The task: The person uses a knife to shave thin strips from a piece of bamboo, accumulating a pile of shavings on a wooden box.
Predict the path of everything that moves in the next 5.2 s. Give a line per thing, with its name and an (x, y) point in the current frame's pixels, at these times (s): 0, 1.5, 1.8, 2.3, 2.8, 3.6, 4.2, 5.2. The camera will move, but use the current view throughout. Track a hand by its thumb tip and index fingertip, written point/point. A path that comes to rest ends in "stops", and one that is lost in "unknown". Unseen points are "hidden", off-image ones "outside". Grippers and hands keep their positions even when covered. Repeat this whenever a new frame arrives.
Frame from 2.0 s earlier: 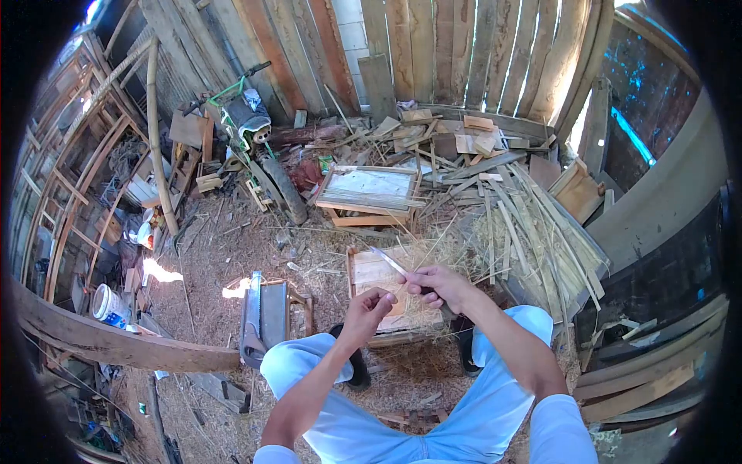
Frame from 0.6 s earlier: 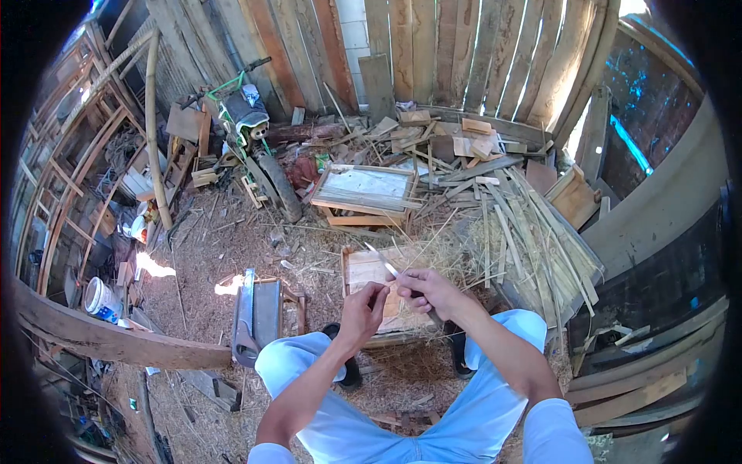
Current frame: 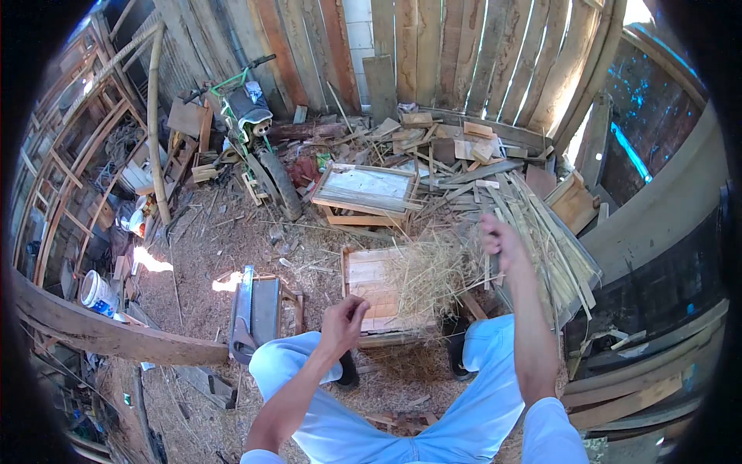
knife with dark handle: (487, 226) (433, 259) (427, 262) (494, 225) (414, 267) (487, 233) (439, 255) (454, 251)
thin bamboo strip: (415, 269) (426, 261) (423, 263) (415, 273) (425, 258) (417, 270) (428, 259) (425, 261)
left hand: (367, 302)/(365, 305) (388, 298)/(385, 297) (382, 300)/(379, 301) (366, 307)/(361, 306) (379, 296)/(374, 295) (365, 306)/(361, 305) (377, 298)/(376, 296) (374, 297)/(371, 296)
right hand: (489, 215)/(480, 214) (434, 253)/(424, 258) (427, 257)/(422, 263) (493, 217)/(486, 213) (415, 266)/(403, 267) (488, 223)/(481, 219) (439, 249)/(426, 247) (452, 244)/(442, 239)

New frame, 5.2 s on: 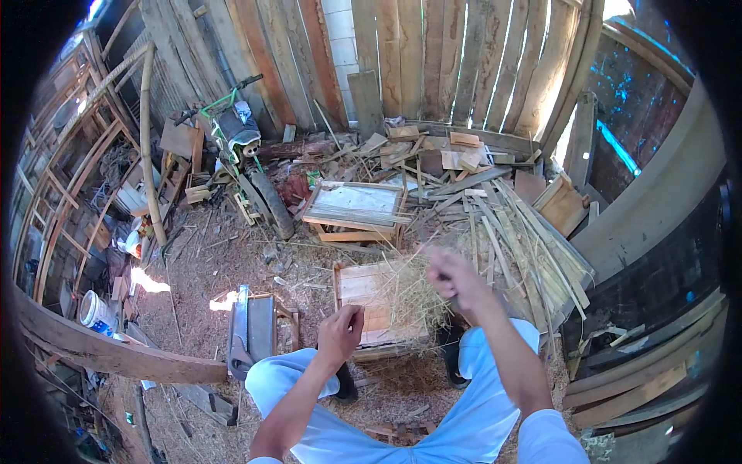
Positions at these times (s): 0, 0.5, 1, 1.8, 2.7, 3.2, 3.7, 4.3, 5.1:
knife with dark handle: (438, 262) (434, 253) (410, 280) (450, 252) (445, 251) (398, 285) (424, 284) (461, 249) (428, 260)
thin bamboo strip: (409, 274) (411, 277) (417, 271) (410, 277) (398, 276) (375, 285) (352, 282) (393, 286) (383, 277)
left hand: (362, 311)/(359, 310) (363, 316)/(362, 315) (368, 309)/(364, 313) (360, 309)/(360, 314) (349, 287)/(354, 290) (354, 271)/(356, 269) (291, 260)/(298, 261) (346, 306)/(346, 306) (348, 286)/(354, 282)
right hand: (435, 256)/(425, 251) (436, 251)/(427, 256) (412, 276)/(403, 281) (451, 242)/(437, 242) (438, 248)/(436, 255) (385, 284)/(386, 285) (412, 288)/(416, 290) (449, 239)/(452, 253) (426, 264)/(424, 256)

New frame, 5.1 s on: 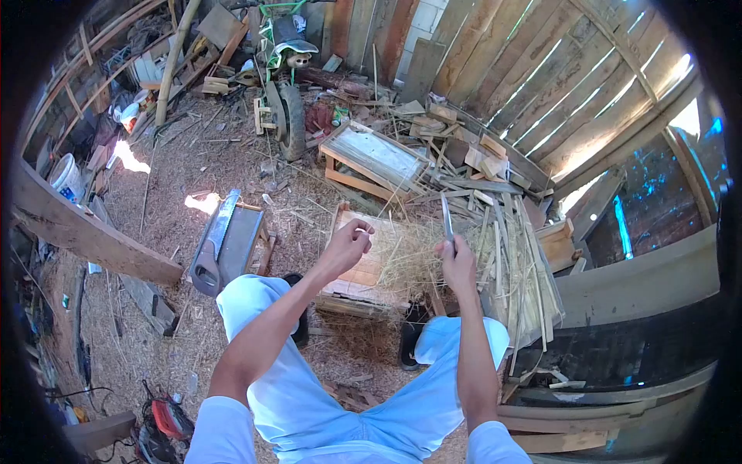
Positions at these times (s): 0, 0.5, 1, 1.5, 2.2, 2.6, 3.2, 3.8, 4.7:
knife with dark handle: (450, 238) (398, 255) (405, 256) (410, 254) (411, 262) (452, 244) (505, 245) (417, 255) (461, 241)
thin bamboo strip: (405, 235) (429, 229) (435, 232) (438, 240) (440, 241) (441, 239) (426, 239) (444, 236) (441, 242)
left hand: (368, 230)/(373, 229) (392, 252)/(393, 254) (395, 255)/(393, 258) (390, 259)/(388, 257) (392, 260)/(391, 257) (388, 257)/(390, 254) (363, 256)/(363, 254) (394, 253)/(391, 250) (389, 257)/(387, 255)
right hand: (447, 241)/(446, 233) (403, 253)/(395, 242) (409, 251)/(402, 257) (413, 252)/(401, 247) (419, 255)/(408, 252) (458, 240)/(445, 231) (504, 236)/(499, 231) (420, 251)/(411, 249) (465, 238)/(457, 234)

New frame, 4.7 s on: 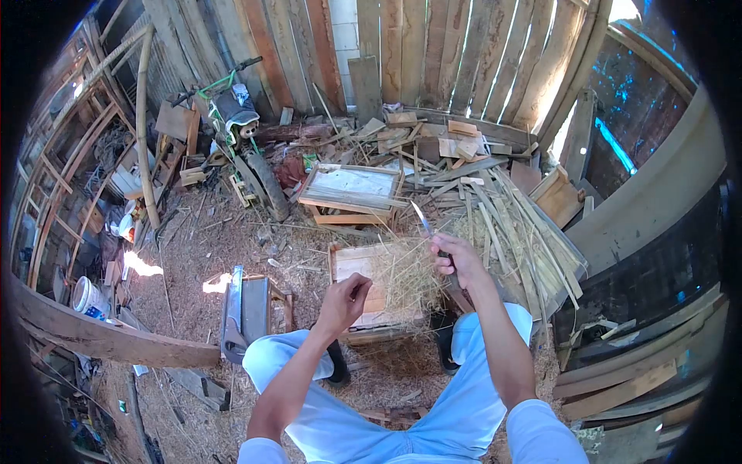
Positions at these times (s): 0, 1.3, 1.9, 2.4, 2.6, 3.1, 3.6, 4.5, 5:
knife with dark handle: (436, 241) (414, 257) (434, 247) (464, 235) (459, 236) (430, 250) (434, 249) (427, 253) (398, 276)
thin bamboo strip: (414, 251) (417, 249) (416, 254) (412, 251) (409, 243) (419, 252) (410, 244) (399, 263) (378, 281)
left hand: (369, 283)/(367, 282) (369, 284)/(371, 282) (369, 288)/(368, 285) (361, 286)/(360, 284) (360, 281)/(358, 281) (372, 285)/(369, 284) (360, 282)/(357, 283) (358, 266)/(361, 266) (354, 256)/(355, 257)
right hand: (438, 237)/(430, 236) (419, 253)/(410, 253) (434, 241)/(426, 243) (462, 228)/(454, 225) (460, 229)/(452, 224) (430, 249)/(420, 248) (436, 247)/(429, 243) (417, 251)/(415, 247) (386, 278)/(388, 281)

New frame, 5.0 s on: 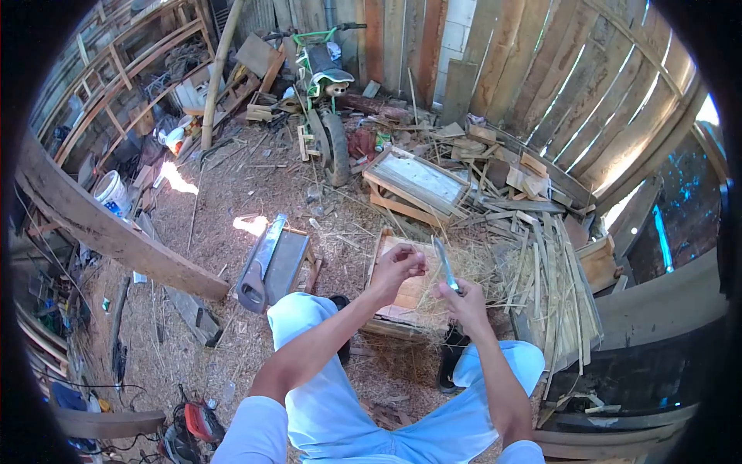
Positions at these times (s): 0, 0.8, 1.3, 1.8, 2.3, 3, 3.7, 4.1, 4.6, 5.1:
knife with dark handle: (452, 284) (528, 265) (448, 277) (457, 273) (470, 270) (487, 266) (448, 281) (512, 269) (519, 280) (443, 275)
thin bamboo strip: (432, 282) (463, 261) (471, 257) (471, 257) (478, 260) (473, 267) (484, 261) (479, 270) (438, 230) (474, 251)
left hand: (420, 250)/(419, 251) (405, 264)/(404, 259) (435, 280)/(435, 283) (437, 288)/(435, 294) (436, 290)/(437, 290) (425, 285)/(428, 280) (434, 281)/(436, 277) (426, 286)/(430, 281) (388, 266)/(389, 263) (427, 278)/(426, 285)
right hand: (442, 282)/(441, 285) (522, 255)/(517, 260) (449, 279)/(441, 280) (461, 273)/(451, 273) (475, 269)/(466, 270) (491, 263)/(481, 260) (452, 275)/(447, 285) (516, 258)/(505, 253) (525, 268)/(522, 259) (446, 271)/(438, 279)

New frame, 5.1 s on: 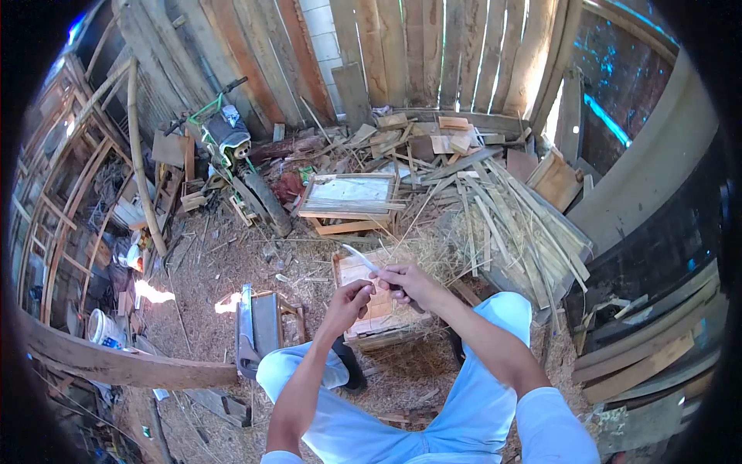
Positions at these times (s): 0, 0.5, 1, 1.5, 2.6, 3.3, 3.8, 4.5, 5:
knife with dark handle: (383, 276) (474, 222) (385, 279) (400, 266) (416, 260) (460, 229) (416, 252) (401, 274) (418, 264)
thin bamboo strip: (401, 240) (413, 271) (397, 242) (404, 251) (413, 260) (405, 264) (392, 262) (358, 265) (339, 266)
left hand: (371, 285)/(375, 291) (364, 299)/(367, 306) (373, 284)/(380, 290) (372, 289)/(374, 290) (370, 298)/(373, 306) (358, 299)/(361, 305) (359, 269)/(364, 269) (317, 252)/(320, 248) (282, 261)/(273, 255)
right hand: (383, 271)/(380, 282) (475, 206)/(465, 206) (386, 276)/(377, 275) (402, 262)/(392, 261) (417, 255)/(404, 257) (458, 218)/(448, 219) (409, 247)/(406, 250) (395, 279)/(394, 273) (411, 269)/(414, 267)

